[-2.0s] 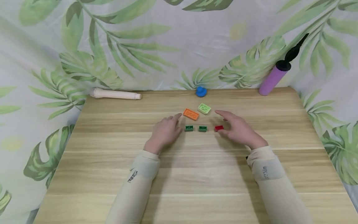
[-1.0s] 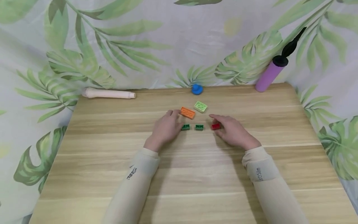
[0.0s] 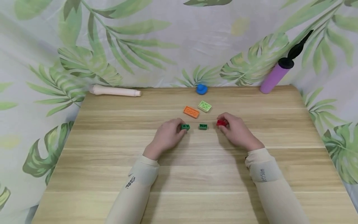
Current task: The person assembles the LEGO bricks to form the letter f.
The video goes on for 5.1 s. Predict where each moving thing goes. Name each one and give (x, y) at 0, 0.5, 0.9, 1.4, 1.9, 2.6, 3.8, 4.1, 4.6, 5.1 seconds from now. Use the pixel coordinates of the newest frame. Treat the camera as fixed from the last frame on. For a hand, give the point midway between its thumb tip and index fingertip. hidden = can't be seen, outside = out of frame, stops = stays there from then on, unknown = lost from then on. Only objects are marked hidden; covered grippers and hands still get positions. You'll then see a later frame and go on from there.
red LEGO brick: (222, 123) (221, 120) (220, 116) (226, 114) (225, 109) (210, 113) (187, 131) stops
left hand: (179, 129) (175, 129) (179, 129) (179, 132) (179, 133) (180, 134) stops
right hand: (211, 123) (214, 120) (212, 116) (212, 112) (213, 108) (197, 113) (178, 133) stops

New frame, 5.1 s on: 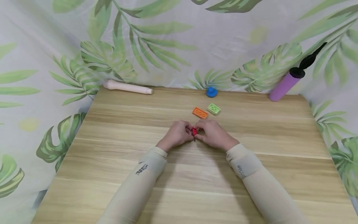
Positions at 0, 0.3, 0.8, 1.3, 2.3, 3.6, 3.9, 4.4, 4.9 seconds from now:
orange LEGO brick: (200, 113) (200, 113) (200, 113) (200, 113) (205, 109) (199, 119) (197, 124) (196, 128) (196, 129)
left hand: (187, 135) (188, 135) (191, 133) (189, 135) (188, 136) (187, 121) (184, 125) (184, 129) (184, 130)
right hand: (187, 132) (190, 130) (218, 121) (219, 113) (197, 107) (193, 120) (190, 126) (189, 129) (190, 129)

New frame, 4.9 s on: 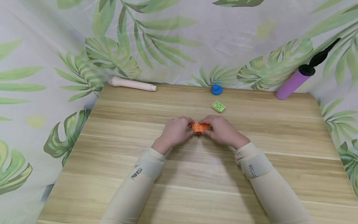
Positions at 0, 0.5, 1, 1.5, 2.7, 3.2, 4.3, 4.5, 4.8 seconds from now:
orange LEGO brick: (200, 128) (200, 128) (200, 128) (200, 128) (200, 128) (200, 128) (206, 127) (209, 129) (214, 125)
left hand: (188, 128) (188, 128) (188, 129) (187, 129) (187, 129) (188, 130) (194, 127) (197, 127) (202, 125)
right hand: (194, 127) (193, 128) (193, 128) (193, 128) (193, 128) (193, 128) (208, 122) (205, 127) (207, 127)

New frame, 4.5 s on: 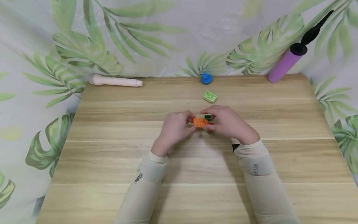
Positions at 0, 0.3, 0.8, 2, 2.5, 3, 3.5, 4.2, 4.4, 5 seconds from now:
dark green LEGO brick: (208, 117) (208, 117) (208, 117) (208, 117) (208, 117) (208, 117) (208, 119) (218, 99) (223, 94) (227, 92)
orange LEGO brick: (200, 123) (205, 119) (213, 126) (212, 126) (199, 124) (195, 123) stops
left hand: (188, 122) (193, 119) (201, 125) (199, 125) (188, 125) (183, 124) stops
right hand: (196, 121) (198, 121) (207, 128) (206, 128) (193, 123) (217, 100) (199, 117) (209, 99) (213, 93) (215, 94)

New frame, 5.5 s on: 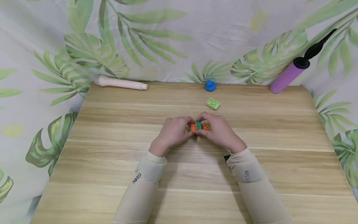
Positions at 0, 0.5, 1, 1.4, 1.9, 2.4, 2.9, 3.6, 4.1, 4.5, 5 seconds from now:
orange LEGO brick: (201, 128) (200, 127) (200, 128) (201, 128) (201, 128) (200, 128) (200, 128) (200, 128) (199, 127) (199, 127) (193, 126)
light green LEGO brick: (213, 104) (213, 104) (213, 104) (213, 104) (213, 104) (213, 104) (212, 104) (212, 97) (203, 111) (202, 114) (201, 122)
right hand: (189, 126) (189, 128) (190, 129) (190, 130) (190, 128) (211, 95) (202, 102) (205, 104) (194, 114) (193, 116) (192, 124)

